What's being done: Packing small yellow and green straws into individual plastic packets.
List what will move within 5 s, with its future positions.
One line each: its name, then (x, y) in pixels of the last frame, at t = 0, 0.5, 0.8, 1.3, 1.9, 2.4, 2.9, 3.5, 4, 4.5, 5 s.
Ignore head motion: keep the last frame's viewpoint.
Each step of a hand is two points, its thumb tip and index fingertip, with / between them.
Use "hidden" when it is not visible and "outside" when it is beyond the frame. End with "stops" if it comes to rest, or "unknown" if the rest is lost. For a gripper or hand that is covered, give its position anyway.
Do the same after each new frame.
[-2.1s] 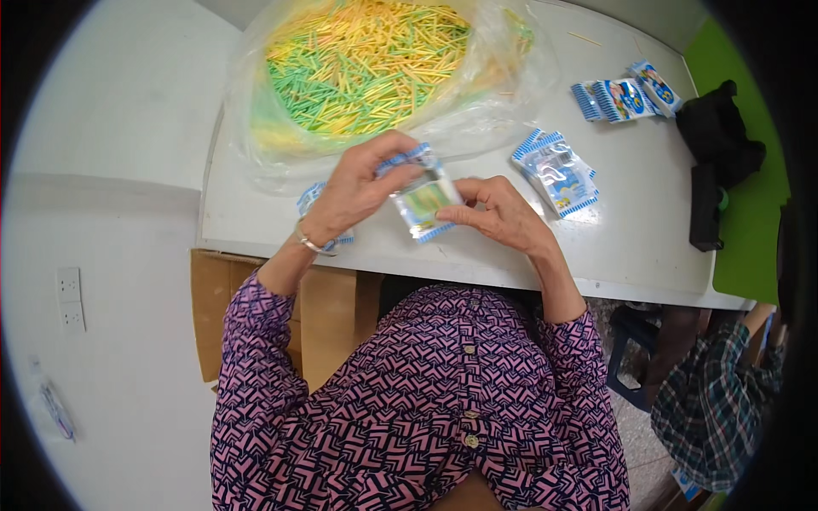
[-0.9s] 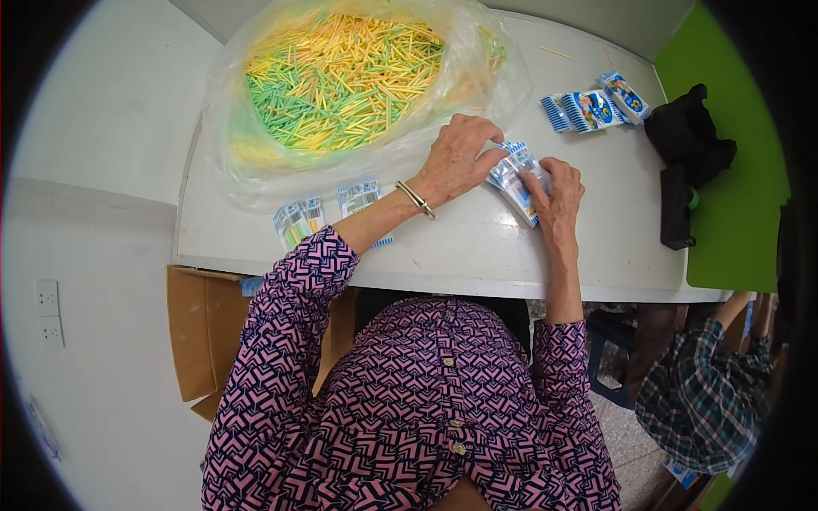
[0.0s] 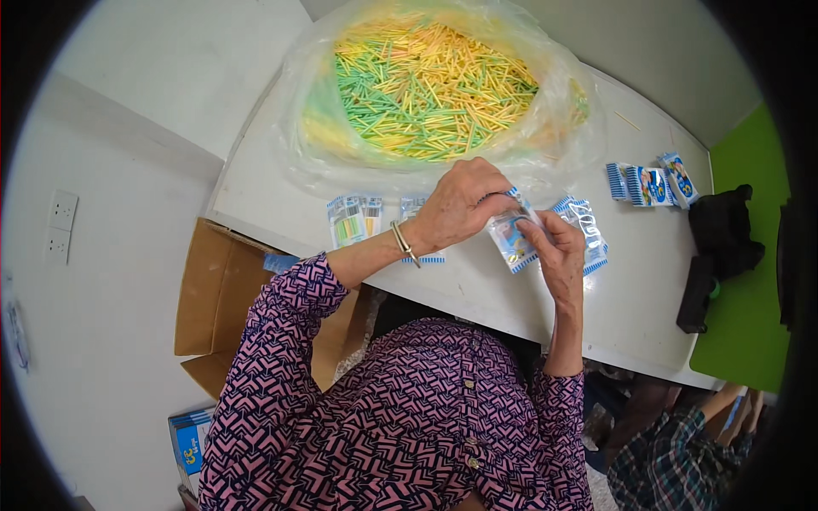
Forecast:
blue-striped clear plastic packet: (514, 231) (503, 218) (509, 220) (525, 175) (493, 93) (489, 85) (482, 149) (486, 157) (477, 122) (473, 145) (481, 146)
bunch of green and yellow straws: hidden hidden hidden (422, 85) (450, 94) (438, 86) (449, 73) (473, 107) (476, 131) (470, 153) (479, 155)
left hand: (508, 206)/(511, 198) (440, 129)/(436, 117) (439, 116)/(439, 107) (435, 99)/(428, 94) (464, 89)/(474, 94) (443, 71)/(452, 83) (450, 50)/(475, 68) (481, 101)/(494, 120) (469, 119)/(474, 83) (476, 118)/(481, 94) (485, 139)/(497, 111)
right hand: (523, 224)/(520, 222) (515, 215)/(511, 220) (522, 213)/(517, 218) (530, 176)/(520, 182) (492, 95)/(482, 95) (502, 91)/(496, 89) (489, 149)/(481, 152) (492, 156)/(481, 156) (486, 126)/(475, 117) (471, 139)/(466, 134) (469, 167)/(465, 162)

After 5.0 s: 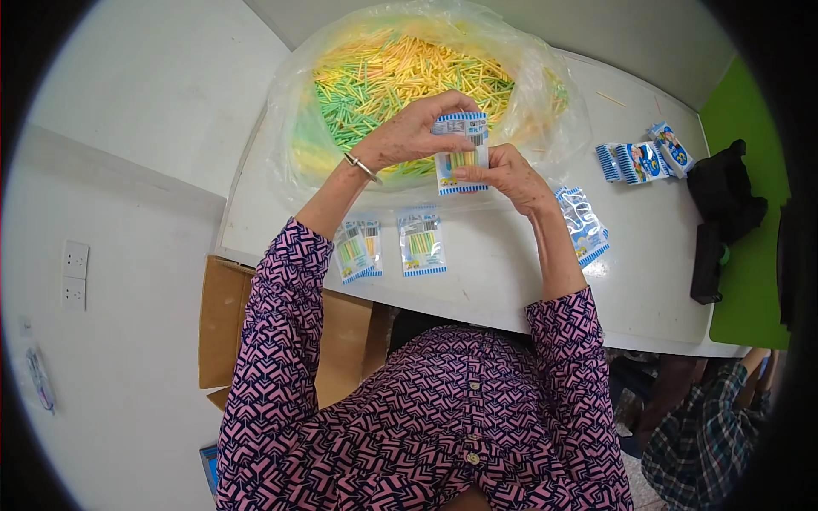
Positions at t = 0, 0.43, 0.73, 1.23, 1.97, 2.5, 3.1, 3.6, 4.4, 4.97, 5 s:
blue-striped clear plastic packet: (461, 153) (463, 160) (459, 163) (512, 149) (483, 176) (470, 188) (430, 244) stops
blue-striped clear plastic packet: (583, 224) (583, 224) (583, 224) (583, 224) (583, 224) (583, 224) (573, 222) (569, 208) (489, 218) (480, 210) (480, 210)
bunch of green and yellow straws: (461, 162) (463, 168) (462, 168) (512, 154) (482, 185) (469, 196) (430, 249) stops
single yellow straw: hidden hidden hidden hidden (413, 104) (468, 151) hidden hidden hidden hidden hidden
left hand: (468, 145)/(475, 115) (466, 155)/(476, 121) (461, 160)/(477, 120) (425, 150)/(427, 141) (411, 93)/(415, 95) (470, 140)/(474, 138) (421, 218)/(417, 209) (511, 190)/(505, 166) (475, 191)/(475, 188) (379, 173)/(378, 158) (380, 172)/(379, 157)
right hand: (457, 175)/(454, 170) (459, 176)/(455, 171) (459, 181)/(453, 176) (513, 160)/(510, 166) (485, 188)/(484, 200) (473, 200)/(473, 210) (578, 208)/(592, 202) (578, 202)/(585, 185) (497, 211)/(502, 218) (497, 207)/(510, 223) (497, 208)/(510, 224)

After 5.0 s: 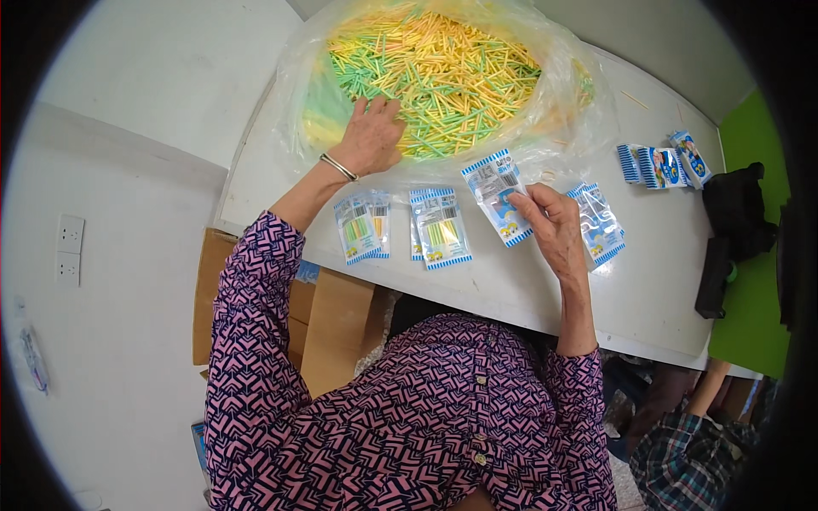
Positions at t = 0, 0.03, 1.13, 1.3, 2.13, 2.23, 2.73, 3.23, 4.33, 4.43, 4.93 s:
blue-striped clear plastic packet: (498, 198) (498, 198) (499, 105) (494, 87) (482, 83) (490, 82) (482, 134) (491, 150) (491, 157) (491, 161) (478, 152)
bunch of mostly yellow straws: hidden hidden (411, 81) (449, 95) (437, 91) (436, 86) (424, 56) (458, 88) (465, 110) (469, 119) (474, 159)
left hand: (392, 150)/(391, 134) (393, 149)/(392, 134) (411, 61)/(424, 67) (438, 69)/(451, 73) (436, 67)/(443, 70) (427, 60)/(435, 65) (416, 25)/(433, 36) (465, 67)/(482, 82) (479, 109)/(497, 113) (483, 113)/(497, 109) (473, 135)/(475, 102)
right hand: (516, 196)/(528, 214) (515, 197)/(527, 215) (497, 115)/(488, 121) (491, 93)/(478, 90) (490, 86)/(483, 81) (492, 87)/(487, 80) (492, 134)/(482, 137) (500, 151)/(490, 155) (499, 158)/(488, 159) (499, 159)/(487, 160) (487, 149)/(474, 139)

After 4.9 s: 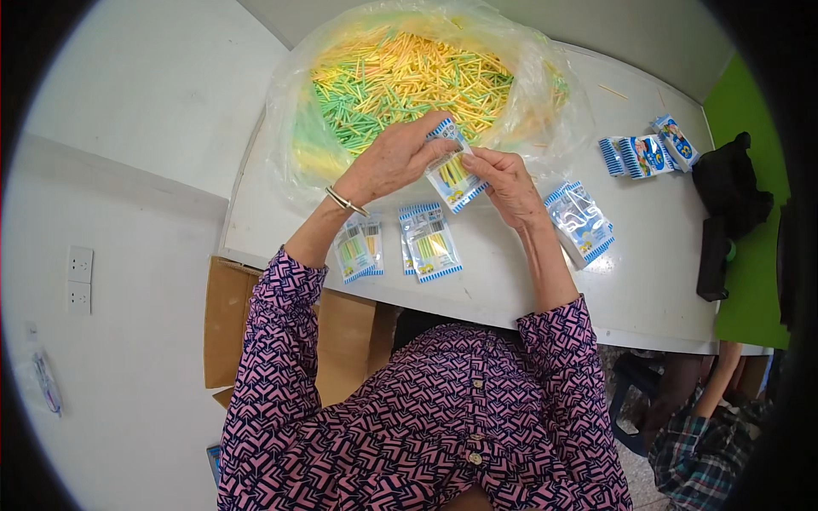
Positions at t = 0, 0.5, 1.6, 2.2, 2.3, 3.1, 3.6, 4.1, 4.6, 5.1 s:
blue-striped clear plastic packet: (452, 166) (452, 174) (421, 238) stops
blue-striped clear plastic packet: (582, 222) (582, 222) (575, 215) (500, 200) (499, 200) (499, 196) (504, 194) (482, 137) (454, 95) (458, 93)
bunch of mostly yellow straws: (452, 172) (451, 184) (421, 239) stops
bunch of mostly green straws: hidden hidden hidden hidden hidden hidden hidden (351, 77) (426, 117) (428, 118)
left hand: (448, 150)/(447, 117) (449, 167)/(452, 127) (443, 198)/(441, 173) (491, 177)/(487, 173) (487, 177)/(485, 172) (354, 149)/(358, 144) (351, 145)/(353, 135) (372, 85)/(380, 89) (434, 100)/(443, 105) (433, 103)/(439, 110)
right hand: (464, 161)/(451, 153) (454, 189)/(446, 187) (589, 203)/(596, 198) (513, 194)/(521, 180) (510, 193)/(514, 188) (518, 191)/(512, 197) (518, 190)/(513, 194) (497, 140)/(489, 146) (463, 98)/(454, 97) (464, 99)/(458, 95)

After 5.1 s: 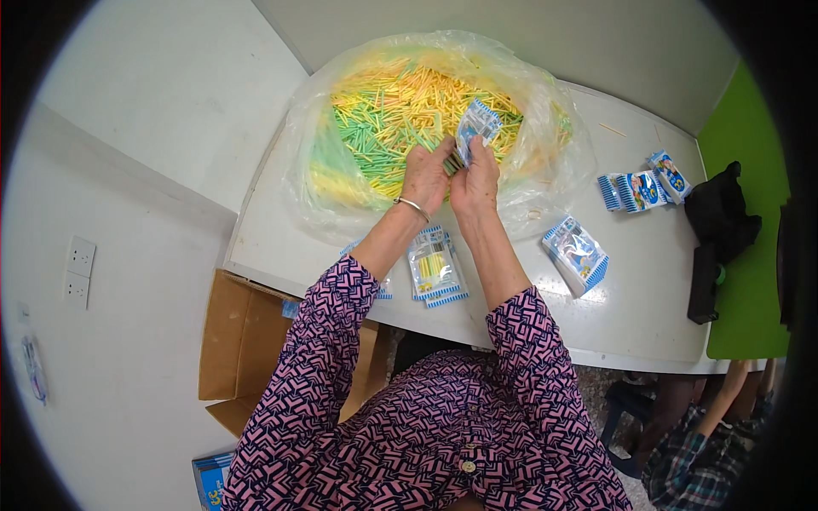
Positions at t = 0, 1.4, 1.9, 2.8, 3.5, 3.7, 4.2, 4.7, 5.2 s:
blue-striped clear plastic packet: (476, 132) (483, 211) (485, 210) (459, 172) (463, 196) (449, 219) (432, 254) stops
bunch of mostly green straws: (442, 152) (451, 151) (466, 162) (458, 178) (462, 202) (449, 223) (432, 256) stops
left hand: (448, 138)/(453, 145) (466, 123)/(475, 150) (482, 151)/(499, 167) (448, 147)/(449, 127) (470, 179)/(473, 154) (456, 204)/(460, 182) (413, 184)/(409, 170) (425, 187)/(422, 175) (400, 175)/(403, 169)
right hand: (477, 135)/(471, 132) (491, 208)/(484, 214) (493, 207)/(483, 209) (472, 172)/(462, 158) (464, 210)/(454, 209) (485, 229)/(487, 217) (568, 236)/(578, 227) (582, 236)/(594, 228) (600, 233)/(608, 233)

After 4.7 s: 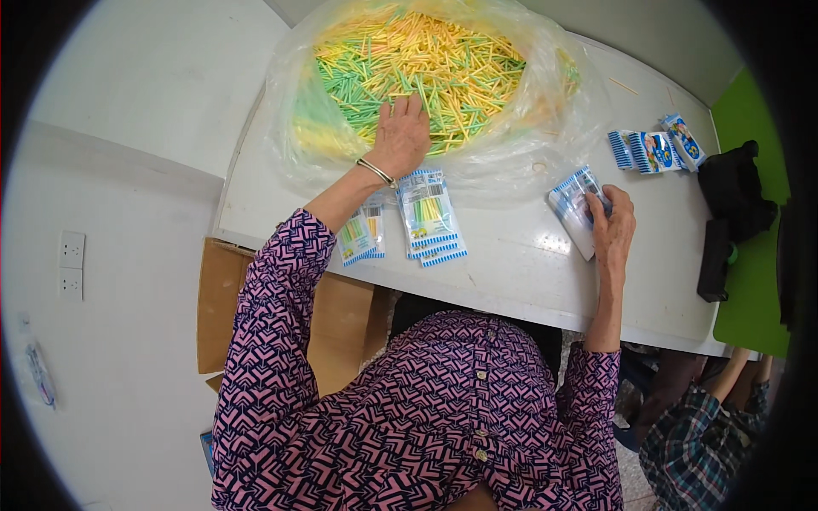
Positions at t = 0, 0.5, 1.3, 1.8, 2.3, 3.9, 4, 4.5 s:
blue-striped clear plastic packet: (583, 204) (596, 204) (446, 65) (444, 69) (468, 75) (462, 126) (460, 122) (456, 122)
bunch of yellow and green straws: hidden hidden (446, 131) (447, 129) (424, 101) (445, 105) (448, 108) (456, 126)
left hand: (422, 136)/(419, 125) (394, 124)/(398, 118) (467, 122)/(471, 132) (468, 111)/(473, 120) (439, 77)/(448, 87) (437, 74)/(453, 73) (422, 64)/(438, 63) (435, 70)/(443, 72)
right hand: (593, 196)/(606, 189) (613, 194)/(621, 196) (461, 54)/(446, 60) (451, 58)/(441, 71) (475, 66)/(474, 73) (471, 115)/(460, 114) stops

